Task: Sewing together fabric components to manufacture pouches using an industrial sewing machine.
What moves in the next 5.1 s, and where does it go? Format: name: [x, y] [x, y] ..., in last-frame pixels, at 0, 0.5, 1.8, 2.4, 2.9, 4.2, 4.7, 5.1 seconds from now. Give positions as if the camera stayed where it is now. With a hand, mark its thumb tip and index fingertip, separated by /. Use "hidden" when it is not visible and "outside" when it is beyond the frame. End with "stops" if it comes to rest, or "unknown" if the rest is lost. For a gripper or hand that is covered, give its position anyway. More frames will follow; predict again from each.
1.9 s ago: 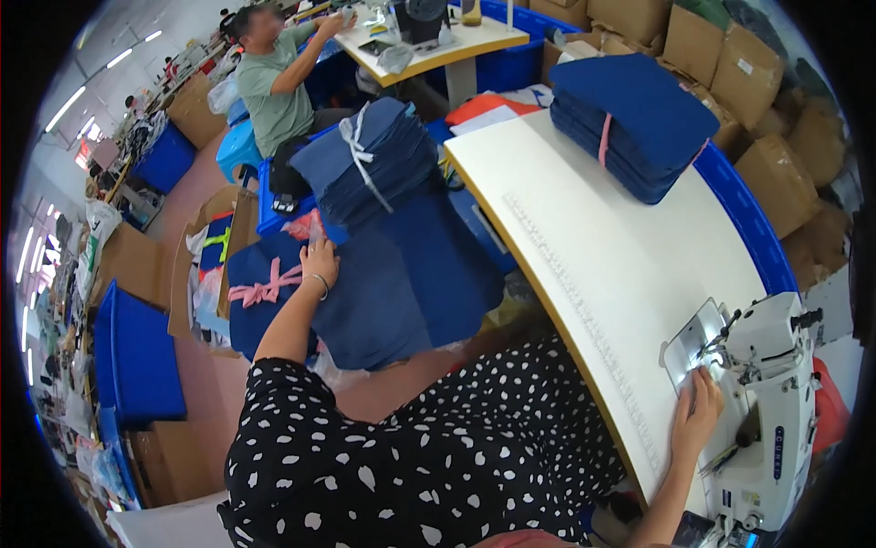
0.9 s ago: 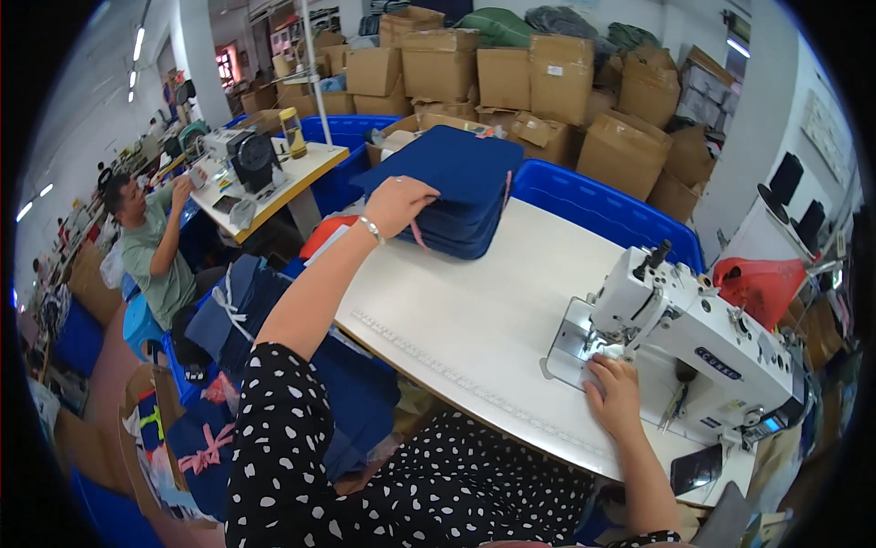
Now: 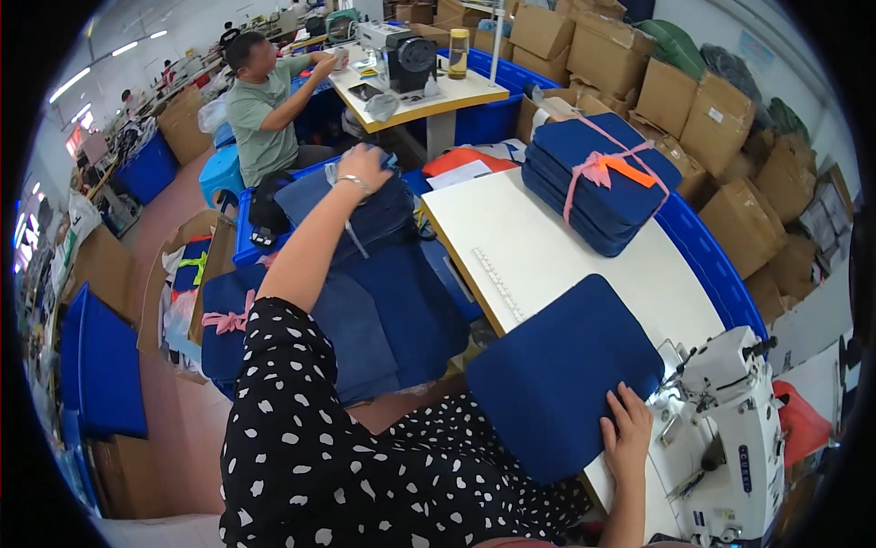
slate-blue fabric panel with angled corners: [328, 189] [333, 183] [336, 180] [358, 183] [365, 185] [575, 379] [574, 394] [579, 398]
left hand: [392, 171]/[379, 158] [372, 182]/[362, 185] [351, 162]/[349, 162] [392, 198]/[390, 186] [386, 193]/[383, 185] [637, 388]/[638, 376] [641, 383]/[645, 369] [649, 380]/[653, 367]
right hand: [602, 421]/[611, 394] [608, 424]/[617, 398] [603, 424]/[623, 397] [606, 422]/[626, 397] [605, 425]/[625, 401] [573, 449]/[603, 424] [605, 448]/[615, 431] [608, 445]/[611, 435]

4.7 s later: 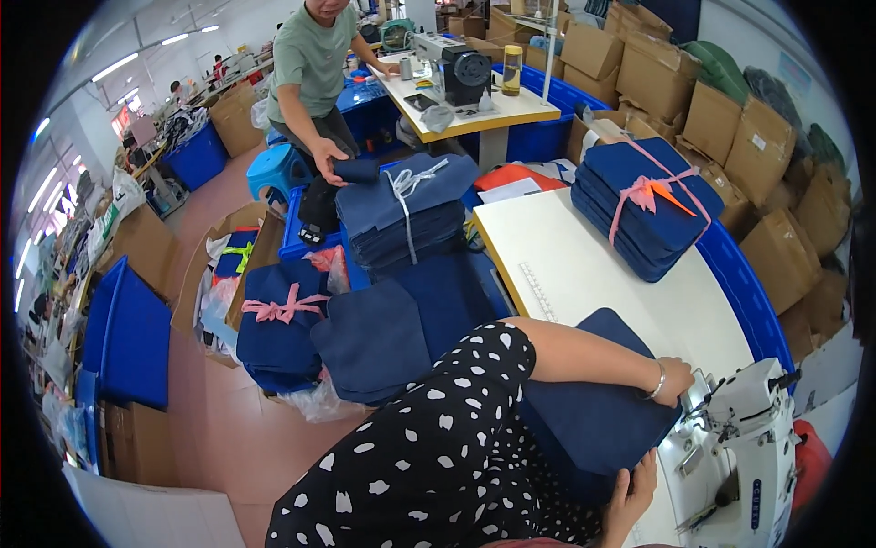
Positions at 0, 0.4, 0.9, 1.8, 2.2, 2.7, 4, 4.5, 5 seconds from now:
navy rounded fabric panel: [589, 408] [590, 409] [586, 410] [601, 413] [603, 418] [602, 419] [605, 384] stops
slate-blue fabric panel with angled corners: [602, 415] [606, 419] [601, 421] [605, 414] [607, 417] [606, 418] [613, 386] stops
right hand: [625, 470]/[637, 455] [628, 468]/[632, 459] [627, 469]/[640, 461] [634, 460]/[632, 464] [631, 467]/[631, 471] [629, 468]/[628, 476] [619, 451]/[631, 436] [631, 458]/[642, 445] [631, 458]/[642, 446]

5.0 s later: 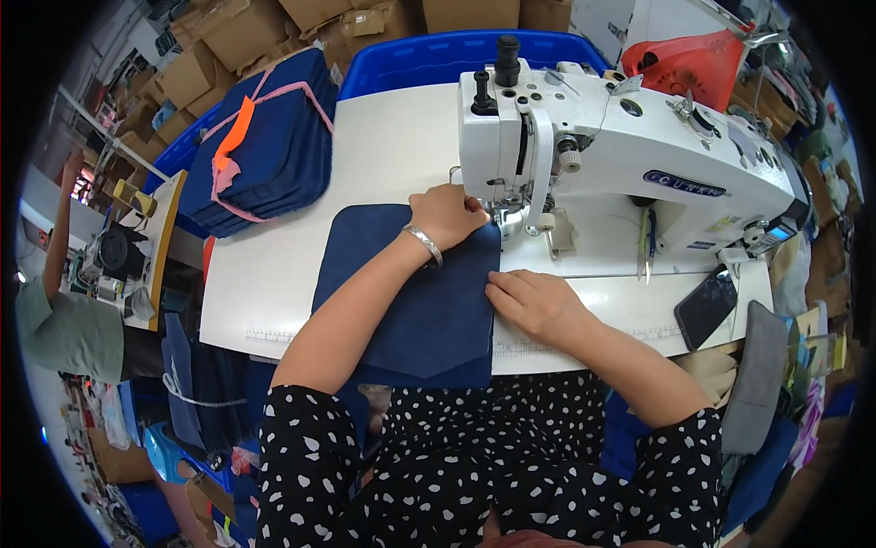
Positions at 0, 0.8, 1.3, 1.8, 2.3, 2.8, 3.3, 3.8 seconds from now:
left hand: [483, 218]/[470, 220] [482, 207]/[469, 207] [473, 374]/[479, 344] [466, 366]/[479, 347] [456, 369]/[472, 347] [353, 351]/[352, 332] [369, 372]/[365, 333] [454, 362]/[475, 348]
right hand: [506, 305]/[495, 290] [503, 290]/[496, 278] [505, 359]/[502, 338] [508, 371]/[506, 362] [519, 366]/[513, 357] [512, 363]/[506, 353] [525, 370]/[514, 357] [511, 374]/[495, 355]

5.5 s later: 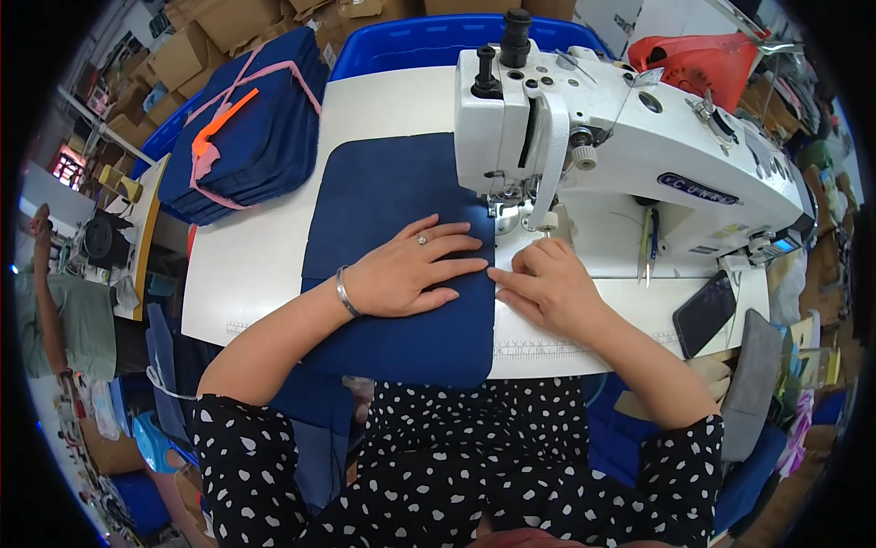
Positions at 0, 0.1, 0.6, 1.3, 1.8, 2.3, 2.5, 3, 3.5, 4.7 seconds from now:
navy rounded fabric panel: [397, 260] [398, 256] [401, 231] [402, 224] [387, 285] [427, 329] [431, 331] [433, 325] [435, 322] [443, 310]
slate-blue fabric panel with angled corners: [397, 212] [399, 208] [399, 186] [396, 176] [388, 250] [430, 309] [434, 314] [433, 316] [434, 317] [443, 299]
left hand: [453, 295]/[478, 266] [453, 291]/[479, 260] [451, 264]/[480, 226] [458, 253]/[483, 214] [443, 336]/[474, 289] [478, 429]/[515, 389] [487, 429]/[521, 387] [494, 325]/[504, 260] [497, 328]/[488, 252] unknown
right hand: [503, 298]/[497, 278] [502, 294]/[497, 271] [504, 290]/[503, 256] [510, 283]/[509, 259] [518, 273]/[515, 259] [525, 272]/[519, 255] [518, 277]/[515, 255] [517, 288]/[514, 259] [522, 294]/[526, 259] [530, 269]/[532, 239]

